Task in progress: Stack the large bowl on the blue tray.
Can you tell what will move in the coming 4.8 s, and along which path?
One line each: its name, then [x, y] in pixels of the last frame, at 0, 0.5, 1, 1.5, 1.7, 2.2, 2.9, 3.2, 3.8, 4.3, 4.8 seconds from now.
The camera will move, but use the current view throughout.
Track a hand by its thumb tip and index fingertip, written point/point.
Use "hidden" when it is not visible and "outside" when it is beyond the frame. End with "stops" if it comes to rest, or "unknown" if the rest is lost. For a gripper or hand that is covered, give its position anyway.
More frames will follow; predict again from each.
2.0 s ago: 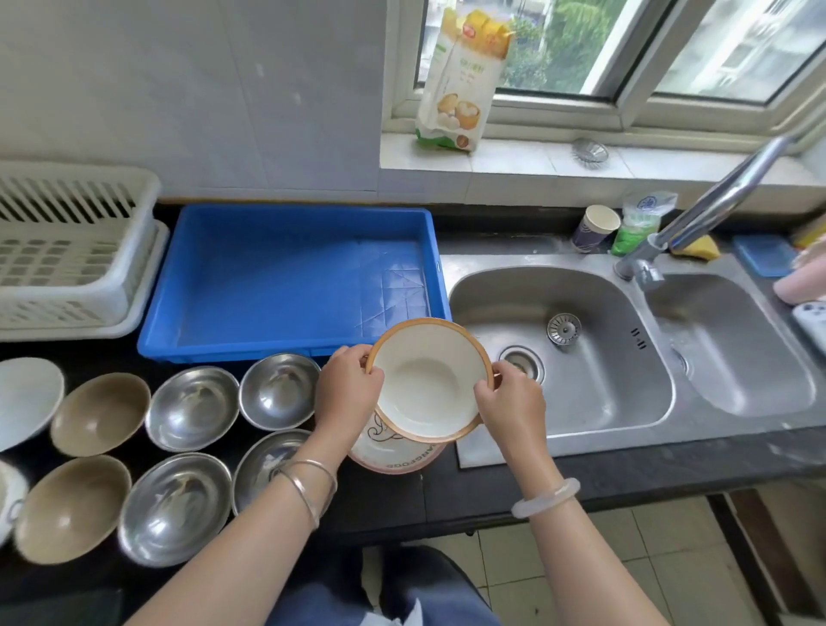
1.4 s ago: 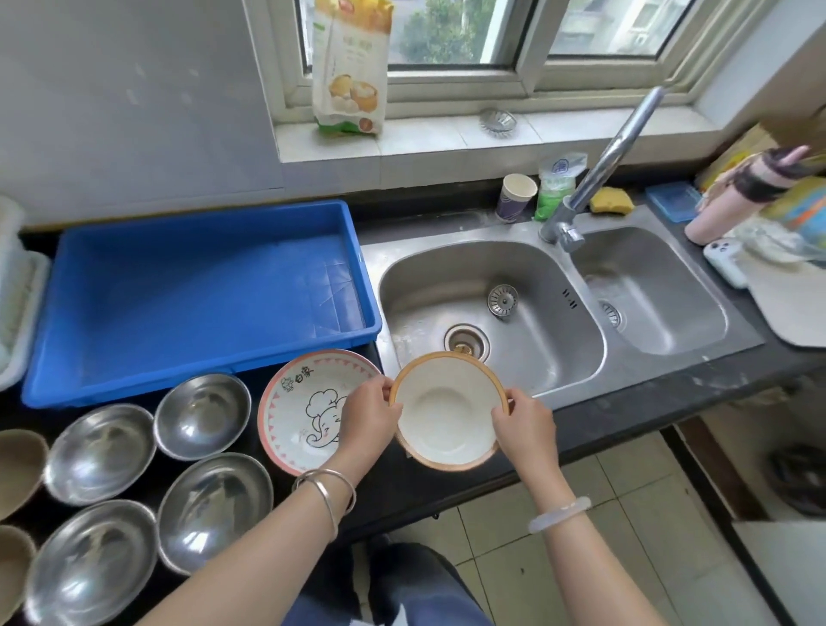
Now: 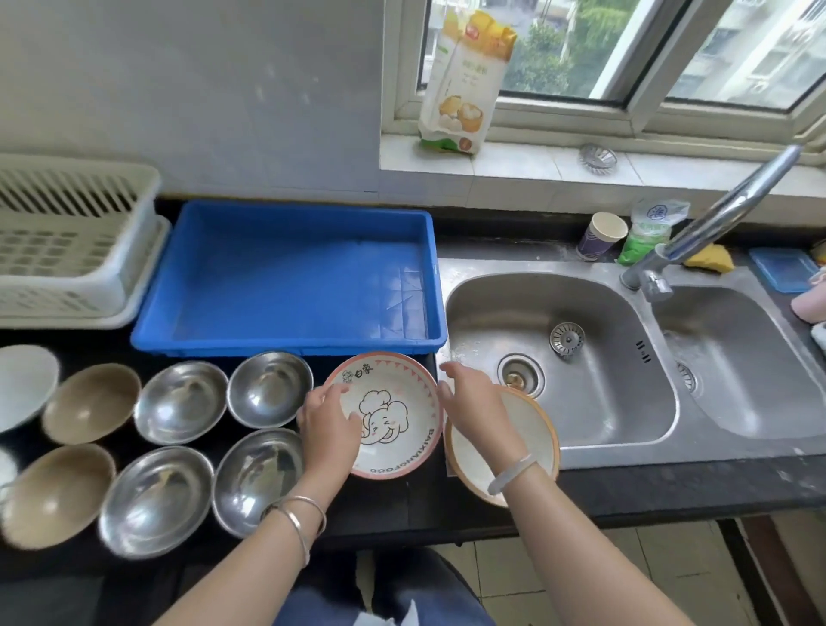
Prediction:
large pink-rimmed elephant bowl: [382, 414] [377, 414] [352, 368] [258, 267] [232, 267] [231, 279] [217, 255] [215, 244] [213, 237] [222, 258] [222, 258]
left hand: [351, 413]/[346, 385] [325, 413]/[328, 389] [291, 356]/[288, 354] [218, 267]/[225, 259] [204, 271]/[208, 260] [198, 296]/[211, 275] [208, 298]/[214, 289] [202, 282]/[211, 277] [209, 281]/[211, 271] [341, 332]/[349, 327] [462, 428]/[467, 404]
right hand: [442, 376]/[442, 362] [433, 376]/[424, 376] [409, 324]/[407, 326] [340, 270]/[338, 270] [318, 277]/[313, 273] [307, 292]/[306, 286] [271, 277]/[279, 276] [268, 268]/[280, 267] [265, 259]/[267, 262] [382, 317]/[373, 315] [548, 439]/[549, 420]

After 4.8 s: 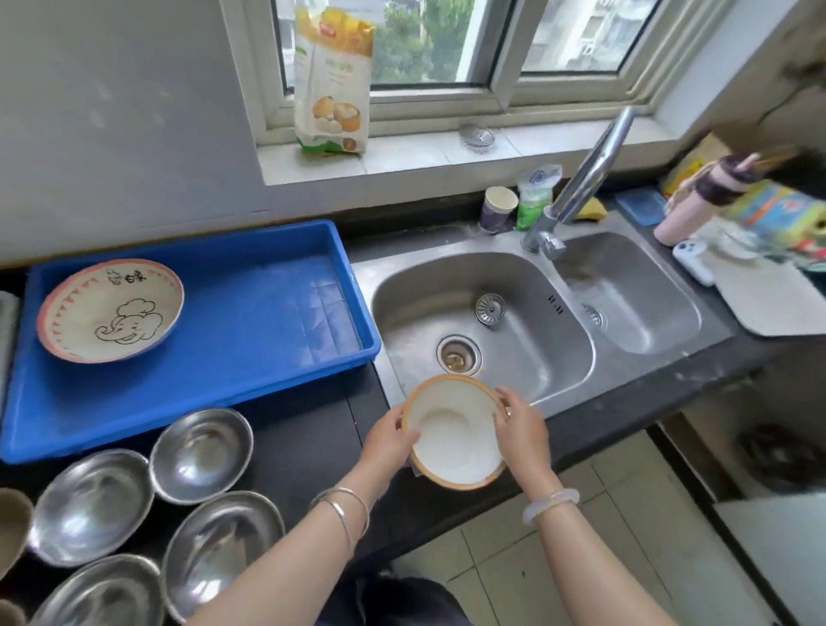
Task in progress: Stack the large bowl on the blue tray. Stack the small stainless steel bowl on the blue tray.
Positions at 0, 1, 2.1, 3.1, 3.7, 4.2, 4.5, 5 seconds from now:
orange-rimmed cream bowl: [454, 431] [268, 346] [96, 299] [102, 303] stops
small stainless steel bowl: [201, 454] [201, 454] [201, 454] [201, 454] [201, 454] [213, 447] [237, 446] [238, 486]
small stainless steel bowl: [222, 550] [222, 550] [222, 550] [222, 550] [222, 550] [241, 542] [256, 506] [251, 525]
left hand: [417, 428]/[416, 403] [215, 359]/[216, 359] [55, 332]/[50, 318] [65, 373]/[63, 364] [179, 530]/[181, 514] [178, 532]/[188, 517] [192, 502]/[194, 494] [183, 505]/[187, 492]
right hand: [497, 412]/[493, 393] [323, 322]/[316, 318] [160, 285]/[145, 288] [157, 305]/[151, 304] [249, 438]/[257, 441] [266, 438]/[254, 451] [291, 430]/[283, 442] [287, 461]/[286, 463]

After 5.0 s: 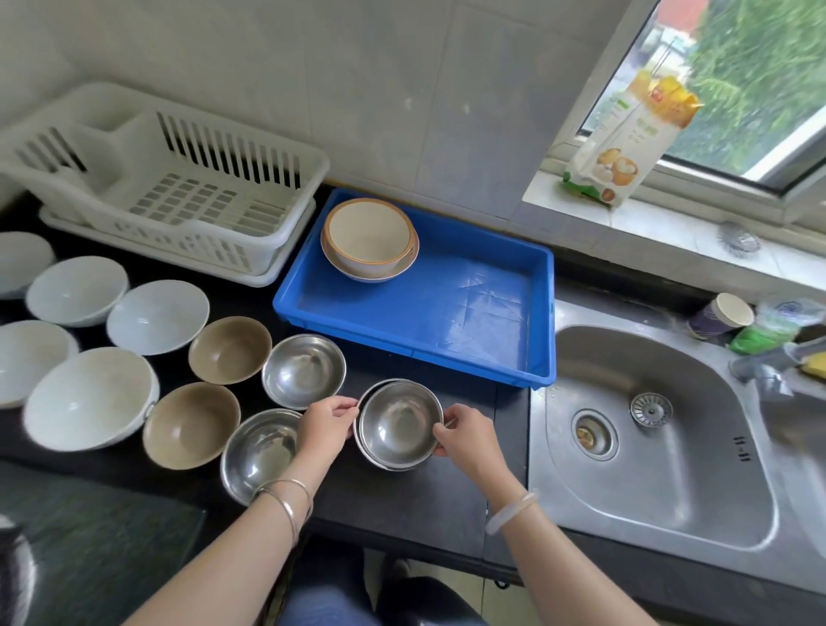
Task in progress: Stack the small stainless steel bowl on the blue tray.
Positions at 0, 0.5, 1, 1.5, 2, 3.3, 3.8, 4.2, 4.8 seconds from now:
small stainless steel bowl: [400, 422] [402, 423] [422, 376] [454, 303] [450, 298] [453, 252] stops
small stainless steel bowl: [381, 458] [398, 469] [415, 427] [446, 343] [444, 333] [448, 283] stops
small stainless steel bowl: [262, 454] [262, 454] [262, 454] [262, 454] [262, 454] [262, 454] [262, 454] [262, 454] [280, 459]
left hand: [351, 410]/[356, 402] [362, 407]/[360, 402] [387, 362]/[387, 353] [421, 291]/[422, 287] [421, 289]/[420, 285] [433, 269]/[432, 268] [430, 280]/[422, 279] [341, 348]/[342, 342] [272, 406]/[274, 391]
right hand: [442, 428]/[439, 429] [435, 423]/[437, 416] [457, 381]/[451, 369] [484, 308]/[475, 298] [475, 308]/[468, 300] [469, 273]/[471, 268] [479, 275]/[468, 275] [401, 337]/[385, 338] [343, 375]/[339, 378]

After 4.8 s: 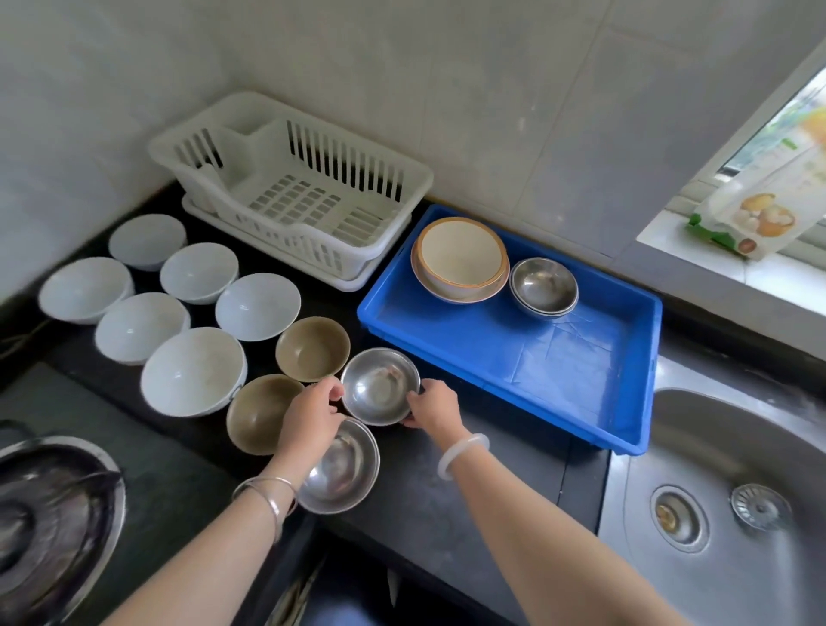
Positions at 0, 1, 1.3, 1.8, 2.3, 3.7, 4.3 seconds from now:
small stainless steel bowl: [381, 386] [401, 419] [394, 424] [397, 417] [477, 335] [550, 277] [547, 279]
small stainless steel bowl: [338, 465] [378, 460] [388, 468] hidden hidden [545, 304] [545, 303]
left hand: [340, 412]/[344, 398] [352, 400]/[359, 400] [357, 423]/[356, 413] [360, 408]/[362, 400] [433, 318]/[438, 320] [529, 285]/[519, 269] [519, 304]/[513, 286]
right hand: [411, 394]/[406, 396] [441, 415]/[437, 419] [429, 418]/[433, 425] [432, 415]/[431, 407] [515, 339]/[510, 331] [580, 291]/[575, 286] [577, 301]/[577, 295]

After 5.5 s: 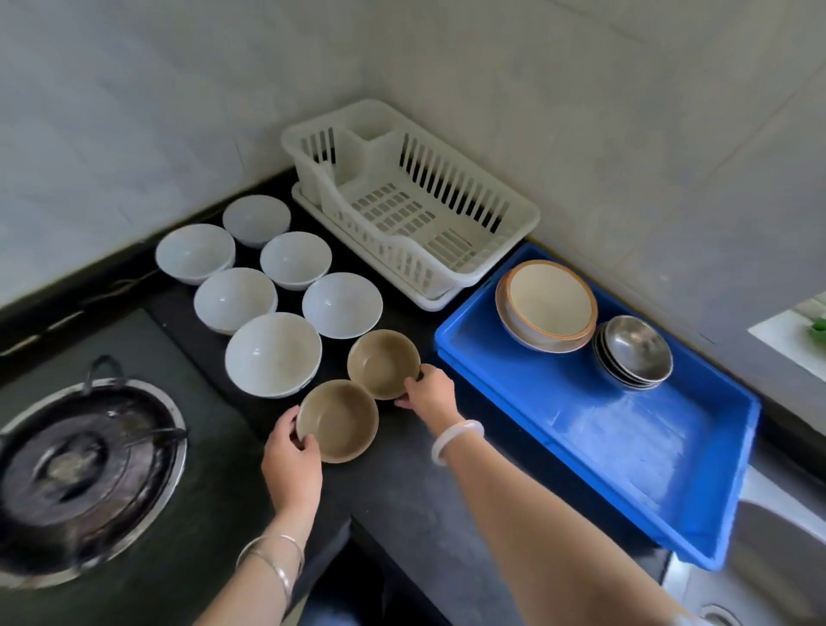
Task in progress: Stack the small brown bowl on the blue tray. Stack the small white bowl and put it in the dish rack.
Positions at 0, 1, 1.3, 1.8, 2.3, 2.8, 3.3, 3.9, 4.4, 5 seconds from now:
small brown bowl: [383, 364] [349, 425] [350, 425] [461, 383] [651, 436] [667, 428] [689, 412] [695, 398] stops
small brown bowl: [337, 421] [349, 462] hidden hidden hidden hidden hidden hidden hidden hidden
left hand: [307, 437]/[297, 406] [308, 429]/[311, 419] [312, 431]/[314, 418] [422, 374]/[429, 364] [618, 418]/[618, 409] [635, 420]/[634, 409] [658, 411]/[657, 400] [663, 403]/[662, 394] [648, 407]/[647, 406] [365, 356]/[372, 342]
right hand: [405, 380]/[406, 371] [381, 425]/[385, 405] [382, 428]/[388, 406] [495, 399]/[490, 383] [677, 472]/[678, 465] [671, 462]/[685, 450] [685, 443]/[693, 435] [695, 425]/[704, 420] [711, 440]/[703, 428] [435, 373]/[426, 369]

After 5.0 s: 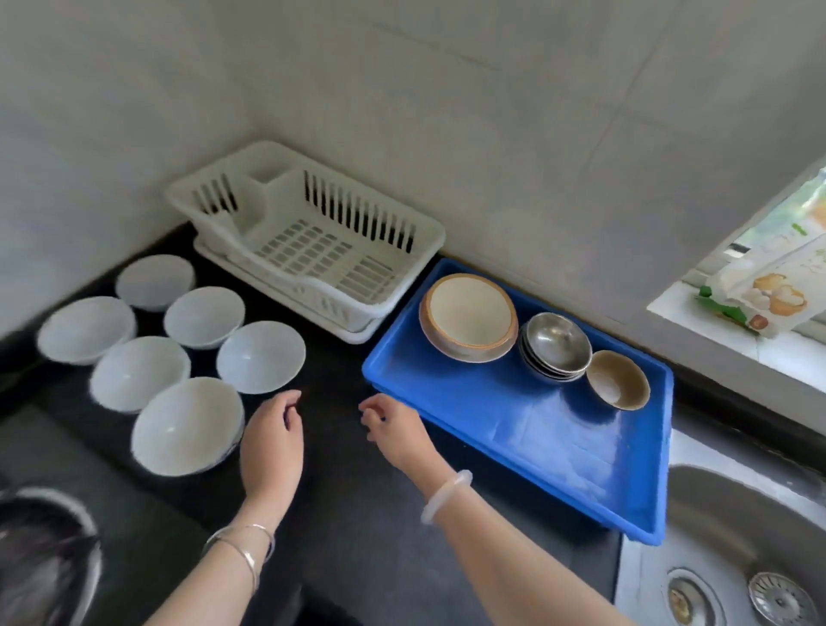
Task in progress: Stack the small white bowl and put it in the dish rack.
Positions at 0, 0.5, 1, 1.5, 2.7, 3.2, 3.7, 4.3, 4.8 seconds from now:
small white bowl: [261, 356] [275, 356] [267, 348] [213, 411] [221, 420] [267, 285] [323, 216] [319, 226] [314, 219]
white bowl with patterned exterior: [187, 426] [199, 426] [203, 424] [195, 455] [225, 466] [269, 329] [322, 249] [321, 255] [317, 246]
left hand: [287, 409]/[294, 392] [164, 466]/[134, 428] [162, 464]/[142, 435] [139, 452]/[148, 436] [143, 441]/[152, 433] [182, 286]/[189, 284] [272, 212]/[286, 216] [280, 229]/[286, 217] [283, 229]/[281, 212]
right hand: [365, 410]/[358, 406] [287, 376]/[294, 369] [285, 366]/[285, 357] [236, 402]/[232, 401] [232, 431]/[243, 411] [283, 301]/[284, 283] [342, 229]/[337, 229] [334, 237]/[334, 236] [327, 215]/[330, 222]

